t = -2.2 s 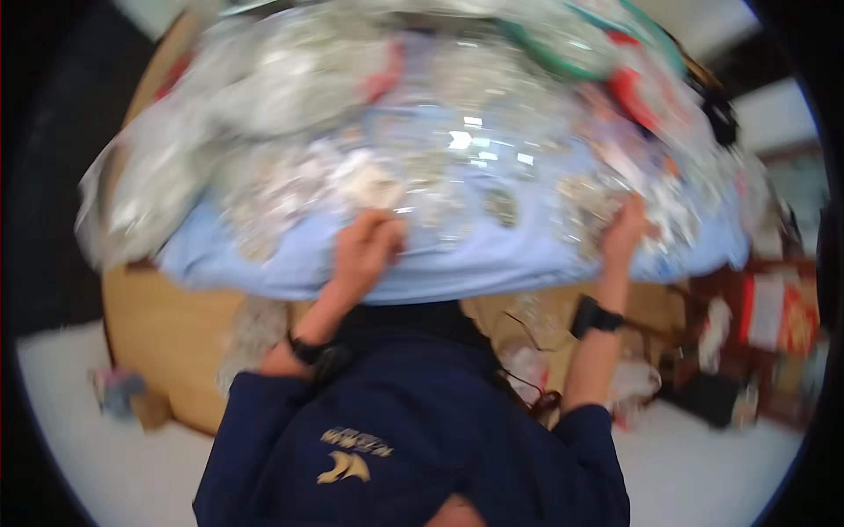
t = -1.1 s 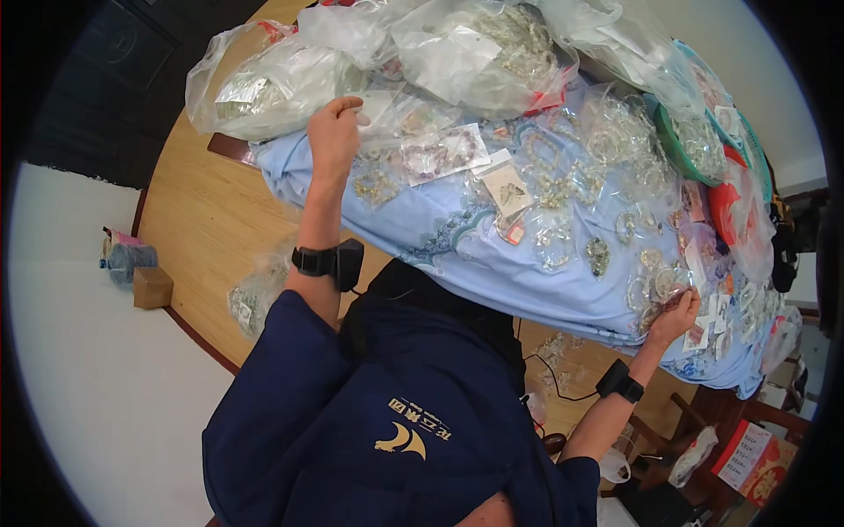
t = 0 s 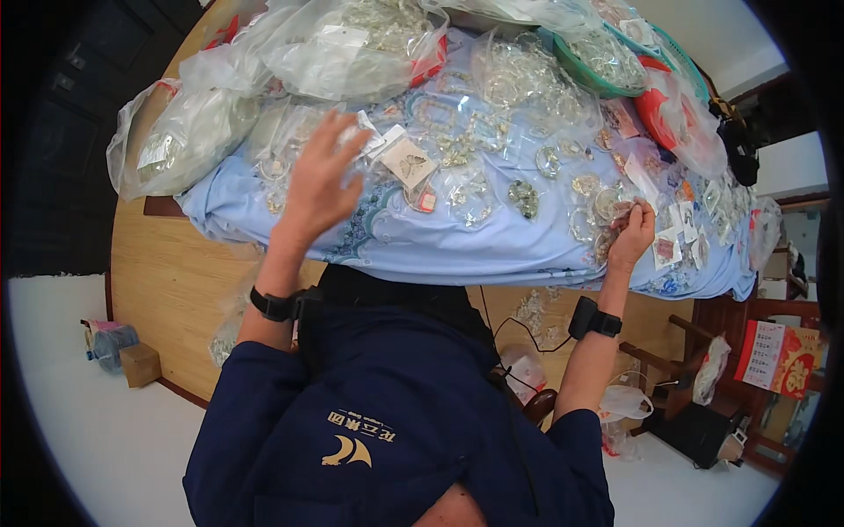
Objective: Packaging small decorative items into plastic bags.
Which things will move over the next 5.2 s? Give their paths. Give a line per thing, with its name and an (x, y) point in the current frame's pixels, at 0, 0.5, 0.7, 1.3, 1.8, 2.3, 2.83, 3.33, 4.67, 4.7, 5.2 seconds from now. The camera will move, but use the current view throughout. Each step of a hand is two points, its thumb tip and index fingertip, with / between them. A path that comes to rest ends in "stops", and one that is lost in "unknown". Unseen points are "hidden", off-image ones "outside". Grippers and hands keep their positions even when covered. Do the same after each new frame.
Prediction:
butterfly brooch card packet: (405, 159) (399, 159) (387, 161) (397, 179) stops
bagged silver bracelet: (492, 132) (492, 132) (492, 132) (492, 132) (492, 132) hidden hidden hidden (547, 117) (546, 116) (574, 122)
left hand: (353, 163)/(363, 128) (370, 174)/(376, 164) (355, 167)/(353, 161) (321, 146)/(316, 135) (320, 146)/(324, 120) (325, 149)/(328, 128) (318, 153)/(322, 134) (321, 149)/(324, 133) (322, 147)/(328, 133) stops
right hand: (638, 206)/(633, 197) (637, 207)/(634, 197) (636, 207)/(633, 197) (579, 190)/(588, 170) (486, 201)/(495, 172) (442, 168)/(448, 136) (425, 162)/(439, 136) (443, 156)/(446, 152) (547, 127)/(567, 107) (543, 125)/(563, 103) (593, 117)/(586, 113)

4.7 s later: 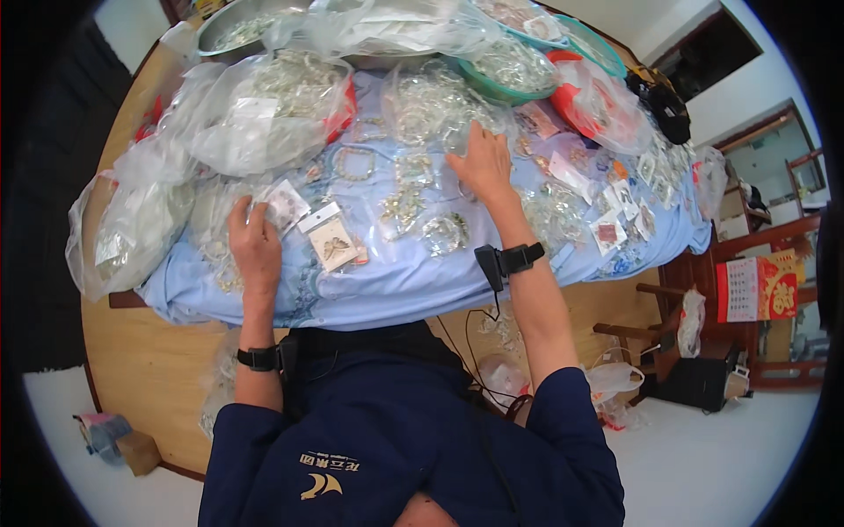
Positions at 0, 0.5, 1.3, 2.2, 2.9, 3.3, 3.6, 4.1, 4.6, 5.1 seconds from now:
bagged dark green bead bracelet: (444, 233) (444, 233) (444, 233) (444, 233) (444, 233) (444, 233) (444, 233) (444, 233) (444, 233) (460, 215)
bagged silver bracelet: (459, 137) (487, 136) (598, 104) hidden hidden hidden hidden hidden hidden hidden
bagged metal bangle: (466, 187) (466, 187) (466, 187) (466, 187) (466, 187) (466, 187) (466, 187) (485, 190) (503, 192) hidden
right hand: (457, 149)/(472, 122) (503, 129)/(495, 126) (610, 119)/(614, 116) (572, 110)/(570, 96) (475, 163)/(473, 149) (464, 169)/(470, 153) (483, 182)/(480, 165) (471, 197)/(464, 174) (500, 190)/(503, 176) (477, 200)/(478, 198)

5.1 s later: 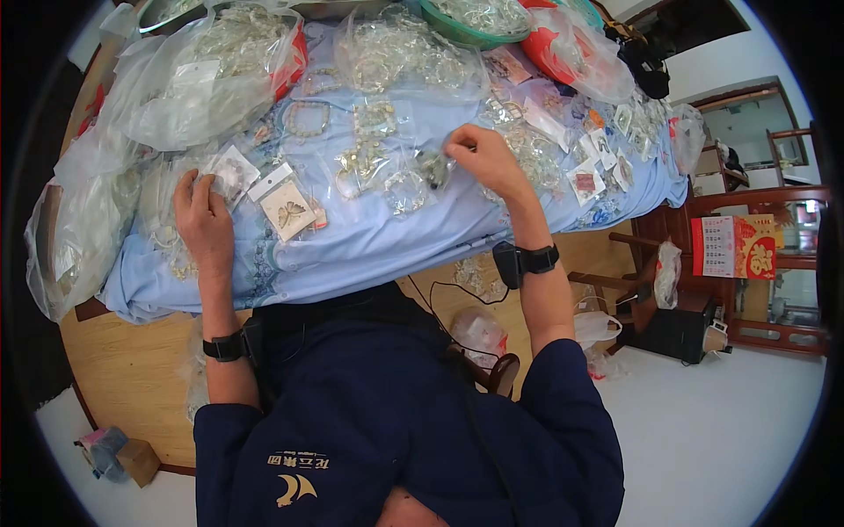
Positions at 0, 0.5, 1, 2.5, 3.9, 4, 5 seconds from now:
bagged dark green bead bracelet: (431, 166) (456, 147) hidden (458, 164) stops
bagged clear bead bracelet: (405, 192) (405, 192) (405, 192) (546, 119) (617, 63) (552, 41) hidden
right hand: (449, 149)/(449, 147) (485, 131)/(479, 132) (417, 195)/(427, 155) (569, 136)/(567, 120) (585, 62)/(585, 63) (574, 48)/(572, 49) (420, 160)/(399, 148)

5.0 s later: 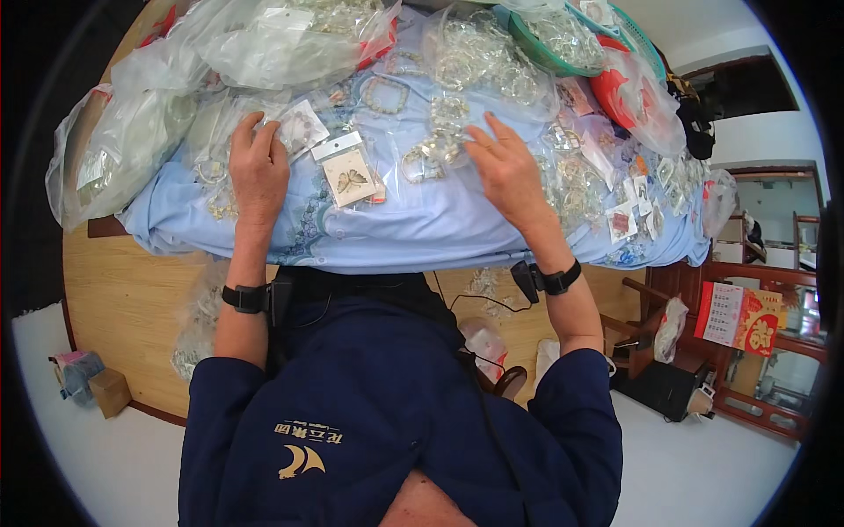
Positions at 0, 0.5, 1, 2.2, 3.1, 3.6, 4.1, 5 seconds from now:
bagged pale green bead bracelet: (446, 142) (482, 156) (489, 158) stops
bagged cream bead bracelet: (421, 162) (421, 162) (414, 154) (483, 141) (480, 148) (440, 189) (449, 188) hidden
right hand: (485, 163)/(469, 146) (501, 184)/(494, 167) (429, 170)/(441, 162) (503, 154)/(504, 147) (499, 165)/(500, 161) (463, 185)/(464, 176) (474, 182)/(474, 171) unknown

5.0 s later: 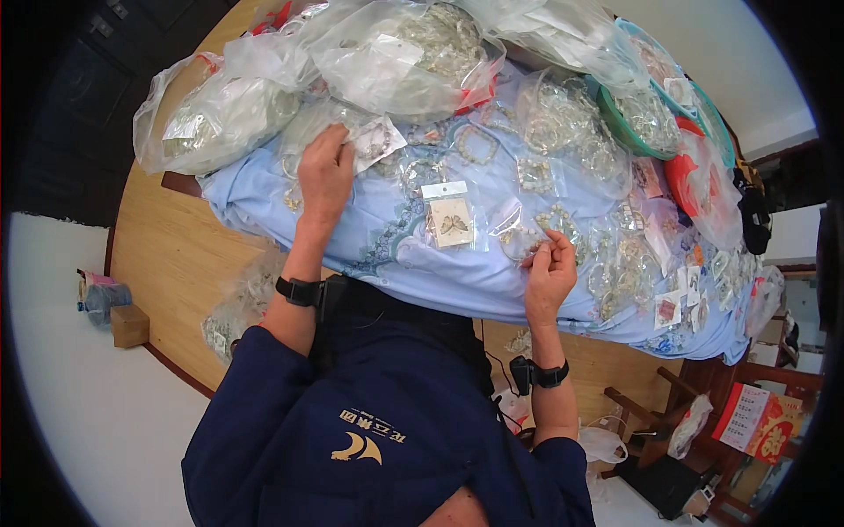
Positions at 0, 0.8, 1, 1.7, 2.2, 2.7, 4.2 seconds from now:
small clear jewelry bag: (419, 171) (417, 156) (417, 152) (486, 195) (533, 231) (646, 210) hidden
left hand: (353, 147)/(347, 131) (416, 179)/(412, 164) (415, 166)/(407, 156) (476, 183)/(479, 172) (519, 213)/(526, 201) (410, 196)/(415, 191) (403, 204)/(407, 196)

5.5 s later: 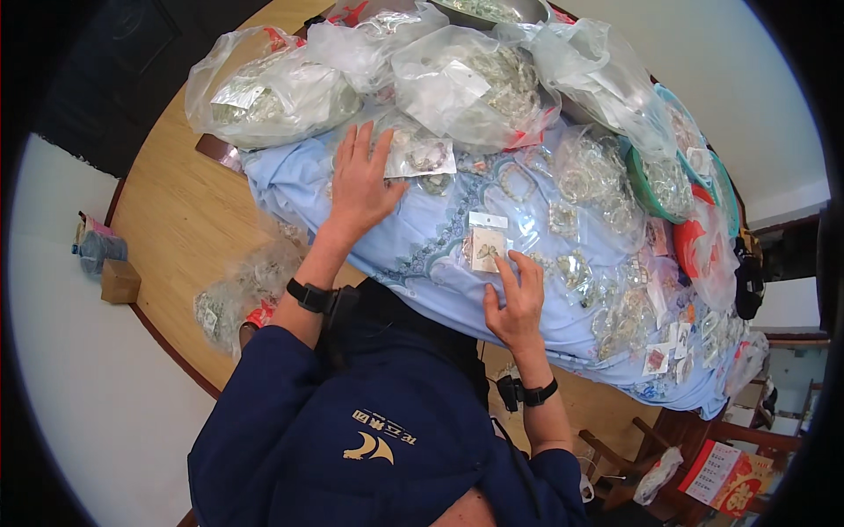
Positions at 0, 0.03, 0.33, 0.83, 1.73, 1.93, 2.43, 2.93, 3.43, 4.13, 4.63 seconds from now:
purple bracelet on white card: (419, 155) (419, 155) (419, 155) (396, 142) (472, 214) (521, 233) stops
bagged gold jewelry: (354, 180) (354, 180) (354, 180) (354, 180) (354, 180) (354, 180) (354, 180) (354, 180) (351, 176) (421, 210) hidden
left hand: (395, 175)/(389, 134) (394, 172)/(388, 132) (382, 139)/(380, 119) (359, 114)/(356, 110) (339, 114)/(339, 109) (337, 113)/(337, 109) (337, 113)/(339, 108) (336, 113)/(339, 108) (331, 112)/(338, 105) (322, 110)/(328, 101) (322, 109)/(328, 101)
right hand: (496, 288)/(501, 260) (496, 288)/(501, 259) (493, 269)/(502, 237) (425, 163)/(415, 139) (475, 214)/(472, 194) (430, 173)/(433, 158) (421, 164)/(432, 155) (419, 176)/(436, 176) (369, 166)/(381, 164) (429, 170)/(420, 160) (386, 182)/(389, 168)

